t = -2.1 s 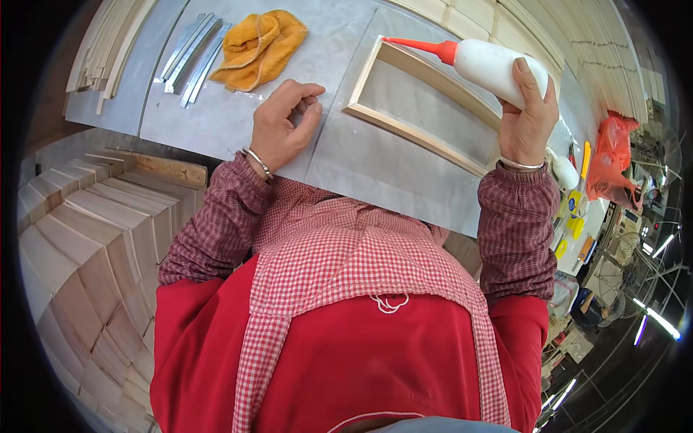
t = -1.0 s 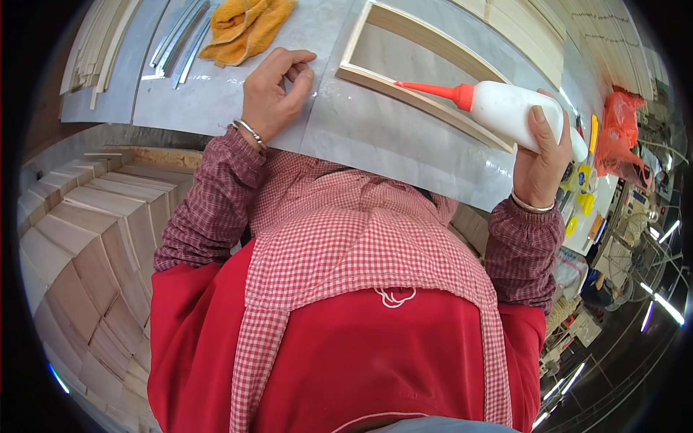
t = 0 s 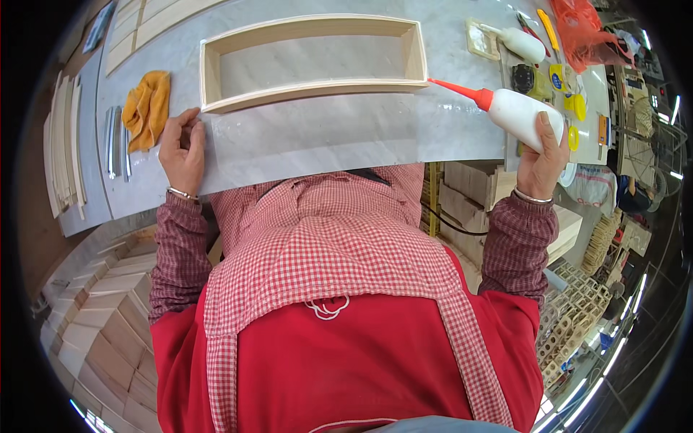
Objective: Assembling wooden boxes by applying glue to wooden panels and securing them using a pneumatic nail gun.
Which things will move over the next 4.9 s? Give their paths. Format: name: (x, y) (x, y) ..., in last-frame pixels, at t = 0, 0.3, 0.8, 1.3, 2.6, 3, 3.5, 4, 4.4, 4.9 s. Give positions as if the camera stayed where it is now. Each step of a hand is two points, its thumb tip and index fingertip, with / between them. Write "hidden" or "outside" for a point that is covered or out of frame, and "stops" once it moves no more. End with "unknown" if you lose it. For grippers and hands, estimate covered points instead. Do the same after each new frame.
white glue bottle with red nozzle: (515, 114) (529, 103) (499, 106) stops
thin rectangular wooden panel: hidden (553, 224) (553, 224) (552, 225) (321, 56) (310, 46) (313, 94) (288, 80) (331, 49) (326, 53)
left hand: (199, 124)/(198, 110) (199, 128)/(196, 115) (198, 128)/(195, 114) (199, 129)/(197, 115) (300, 113)/(324, 29) (295, 85)/(316, 15) (292, 86)/(292, 28) (341, 125)/(370, 53) (368, 84)/(396, 29) (361, 90)/(383, 39)
right hand: (542, 115)/(547, 105) (550, 113)/(547, 112) (576, 217)/(583, 234) (564, 233)/(555, 252) (439, 94)/(449, 62) (445, 96)/(452, 73) (428, 90)/(423, 87) (436, 96)/(423, 93) (437, 101)/(431, 90) (423, 103)/(428, 89)

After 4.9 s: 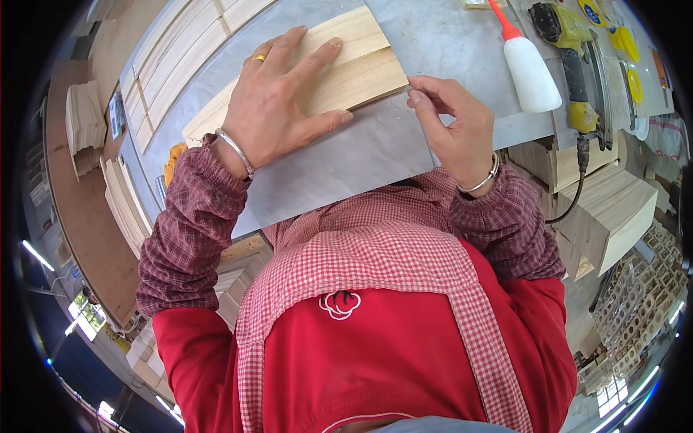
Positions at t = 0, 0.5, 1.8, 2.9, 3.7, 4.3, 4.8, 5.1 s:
thin rectangular wooden panel: (301, 80) (304, 79) (298, 79) (283, 94) (268, 104) stops
yellow pneumatic nail gun: (566, 45) (566, 45) (566, 45) hidden (559, 34) outside outside outside
left hand: (341, 112)/(339, 47) (339, 114)/(337, 49) (328, 132)/(329, 56) (346, 110)/(331, 51) (350, 94)/(338, 39) (351, 95)/(339, 41) unknown
right hand: (417, 100)/(415, 82) (419, 99)/(414, 85) (382, 65)/(377, 37) (382, 115)/(351, 69) (562, 70)/(579, 54) outside (459, 13)/(470, 10) (464, 24)/(472, 17)

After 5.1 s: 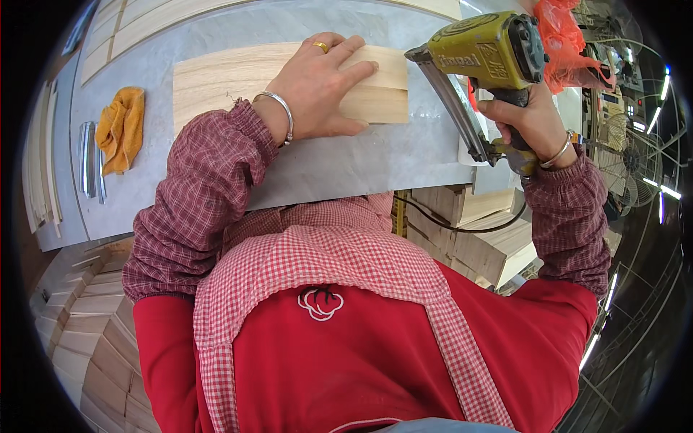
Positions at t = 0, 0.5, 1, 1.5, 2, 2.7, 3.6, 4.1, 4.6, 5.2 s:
yellow pneumatic nail gun: (492, 67) (491, 79) (487, 104) (492, 137) (487, 141) (471, 143) (458, 142) (449, 61) (433, 35) outside
right hand: (486, 105)/(487, 101) (486, 121)/(485, 109) (484, 148)/(482, 125) (482, 183)/(484, 162) (476, 192)/(476, 170) (447, 201)/(448, 177) (427, 215)/(432, 185) (426, 123)/(426, 107) (421, 90)/(420, 83) (334, 34)/(330, 13)

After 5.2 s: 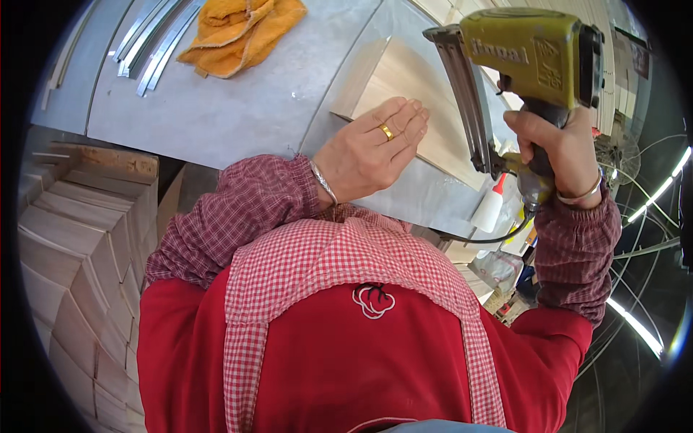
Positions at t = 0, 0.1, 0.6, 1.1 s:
yellow pneumatic nail gun: (524, 74) (513, 63) (510, 72) (506, 78)
right hand: (511, 126)/(512, 106) (503, 120)/(504, 100) (502, 129)/(505, 107) (499, 140)/(505, 102)

